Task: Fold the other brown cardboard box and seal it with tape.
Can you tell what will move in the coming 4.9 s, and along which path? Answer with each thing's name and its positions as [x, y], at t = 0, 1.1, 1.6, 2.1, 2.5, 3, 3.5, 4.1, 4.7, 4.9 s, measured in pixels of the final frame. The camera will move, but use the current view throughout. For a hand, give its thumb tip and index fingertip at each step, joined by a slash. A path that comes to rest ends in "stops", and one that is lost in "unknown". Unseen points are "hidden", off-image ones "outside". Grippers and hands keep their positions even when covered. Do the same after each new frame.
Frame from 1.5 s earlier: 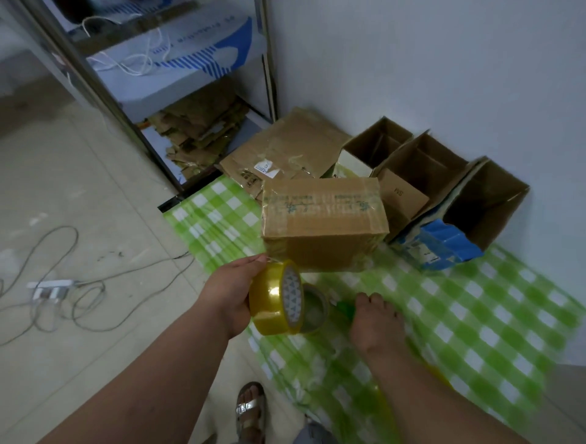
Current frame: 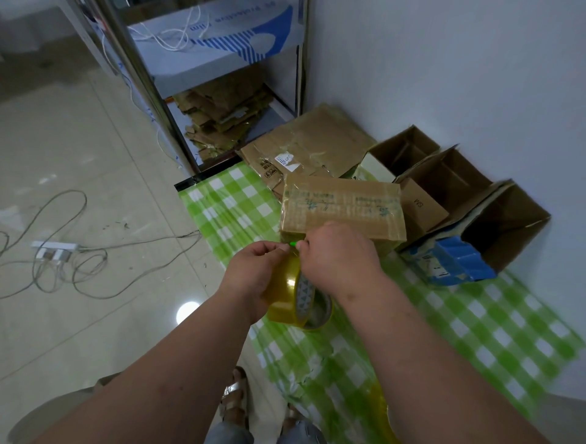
yellowish packing tape roll: [290, 291] [263, 293] [268, 264] [264, 272] [256, 280] [273, 283] [292, 263] [269, 276] [267, 294] [277, 293]
green utility knife: [293, 244] [339, 280] hidden hidden hidden [361, 306] stops
left hand: [290, 249]/[290, 252] [278, 245]/[268, 257] [282, 228]/[261, 252] [274, 219]/[266, 250] [270, 202]/[274, 247] [292, 226]/[285, 243] [314, 215]/[304, 226] [294, 227]/[284, 235] [288, 252]/[283, 259] [289, 249]/[287, 253]
right hand: [297, 235]/[308, 244] [347, 286]/[344, 276] [300, 235]/[315, 203] [298, 235]/[309, 201] [308, 229]/[311, 200] [369, 224]/[402, 196] [393, 241]/[396, 240] [375, 248]/[371, 252] [367, 259]/[365, 265] [314, 266]/[316, 283]

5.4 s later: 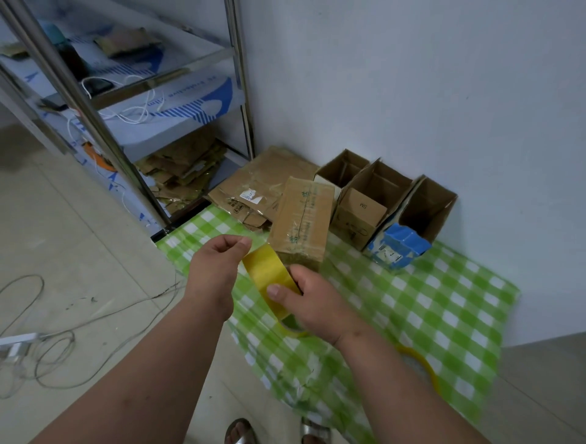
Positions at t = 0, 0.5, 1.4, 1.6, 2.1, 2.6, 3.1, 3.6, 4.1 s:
yellowish packing tape roll: [272, 279] [334, 306] [380, 269] [369, 275] [337, 269] [325, 271] [332, 265] hidden hidden
left hand: [250, 237]/[246, 243] [230, 220]/[230, 219] [256, 240]/[256, 241] [261, 244]/[259, 247] [264, 241]/[249, 263] [257, 245]/[274, 238] [273, 252]/[267, 234] [277, 248]/[263, 239] [273, 247]/[267, 243]
right hand: [265, 285]/[273, 290] [327, 279]/[349, 297] [364, 242]/[393, 253] [357, 253]/[376, 265] [332, 253]/[347, 269] [327, 253]/[322, 257] [311, 259]/[323, 258] [295, 252]/[324, 254] [315, 261]/[324, 262]

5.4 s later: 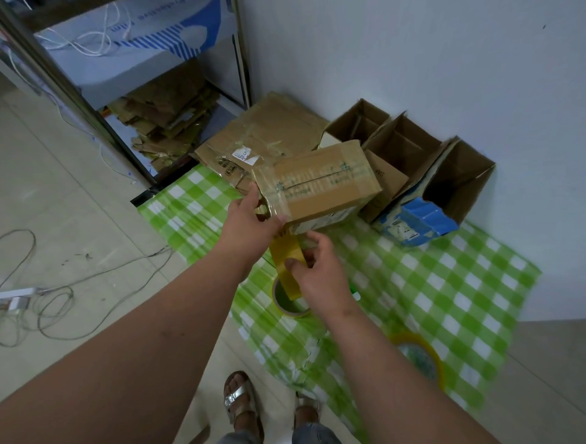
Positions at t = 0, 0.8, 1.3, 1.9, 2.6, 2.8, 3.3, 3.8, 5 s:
yellowish packing tape roll: [289, 264] [277, 261] [278, 259] [280, 263] [281, 268] [281, 266] [280, 266] [267, 268] [254, 265]
green utility knife: [353, 293] [353, 293] [332, 271] [340, 279] [300, 231] [292, 228] [281, 219] [311, 216] hidden
left hand: [285, 211]/[259, 177] [273, 194]/[269, 221] [278, 234]/[272, 227] [270, 231]/[274, 230] [273, 236]/[275, 234] [272, 234]/[275, 232] [275, 227]/[275, 229] [264, 221]/[263, 228] [256, 207]/[254, 227]
right hand: [285, 254]/[302, 231] [277, 269]/[274, 264] [343, 274]/[343, 260] [341, 293]/[347, 283] [306, 233]/[299, 224] [300, 231]/[292, 219] [288, 222]/[283, 216] [318, 217]/[315, 220] [280, 209]/[286, 181]

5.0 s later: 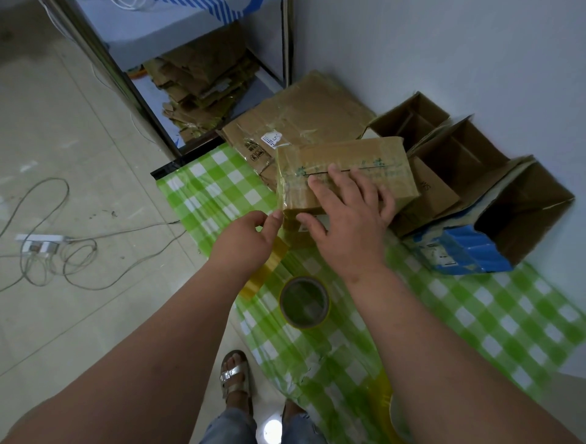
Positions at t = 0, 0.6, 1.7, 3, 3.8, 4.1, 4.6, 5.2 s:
yellowish packing tape roll: [264, 269] [260, 268] [247, 287] [317, 346] [486, 421] [474, 360] [442, 329] [430, 319]
brown cardboard box with green print: [346, 186] [344, 183] [323, 200] [558, 353] outside outside [559, 260] [541, 247]
left hand: [276, 206]/[271, 226] [279, 204]/[269, 223] [273, 234]/[263, 241] [373, 307]/[358, 319] [546, 401]/[554, 413] [530, 345]/[520, 343] [479, 307]/[474, 310] [463, 292]/[458, 296]
right hand: [302, 213]/[315, 181] [295, 208]/[313, 182] [382, 220]/[387, 201] outside/[568, 407] [551, 387]/outside [502, 338]/outside [496, 324]/[535, 302] [477, 319]/[510, 298]

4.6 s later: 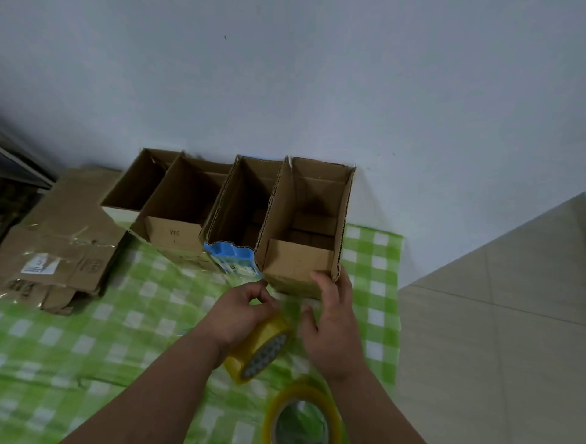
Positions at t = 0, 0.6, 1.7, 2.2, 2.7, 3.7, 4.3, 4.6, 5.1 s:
yellowish packing tape roll: [259, 349] [249, 345] [81, 395] outside outside [26, 376] [52, 338] [62, 338] [52, 387]
brown cardboard box with green print: [307, 226] [293, 223] [297, 234] stops
left hand: [281, 303]/[276, 310] [267, 298]/[262, 305] [78, 348]/[64, 366] outside outside outside [47, 311]/[38, 306] [48, 325]/[38, 328] [22, 403]/[28, 402]
right hand: [305, 305]/[311, 271] [295, 309]/[295, 280] [77, 385]/[94, 356] outside outside [17, 335]/[13, 336] [60, 307]/[37, 310] [49, 322]/[75, 297] [25, 393]/[38, 367]

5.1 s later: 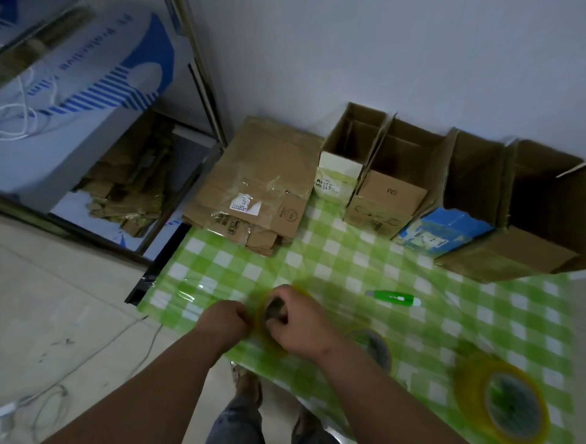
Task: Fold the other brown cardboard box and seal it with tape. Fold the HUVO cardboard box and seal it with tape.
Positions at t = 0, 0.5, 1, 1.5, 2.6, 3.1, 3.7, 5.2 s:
brown cardboard box with white shipping label: [258, 179] [258, 175] [249, 166] [220, 98] [371, 218] [374, 225] [357, 224] [353, 233]
left hand: [247, 324]/[251, 324] [242, 228]/[230, 203] [232, 219]/[228, 186] [172, 116]/[176, 120] [290, 168]/[295, 152] [318, 196]/[326, 183] [298, 217]/[302, 217] [311, 219]/[320, 139]
right hand: [266, 316]/[265, 296] [290, 224]/[303, 215] [265, 197]/[265, 201] [274, 190]/[271, 190] [463, 252]/[505, 214] [442, 271]/[462, 237] [428, 242]/[446, 216] [389, 250]/[441, 209]

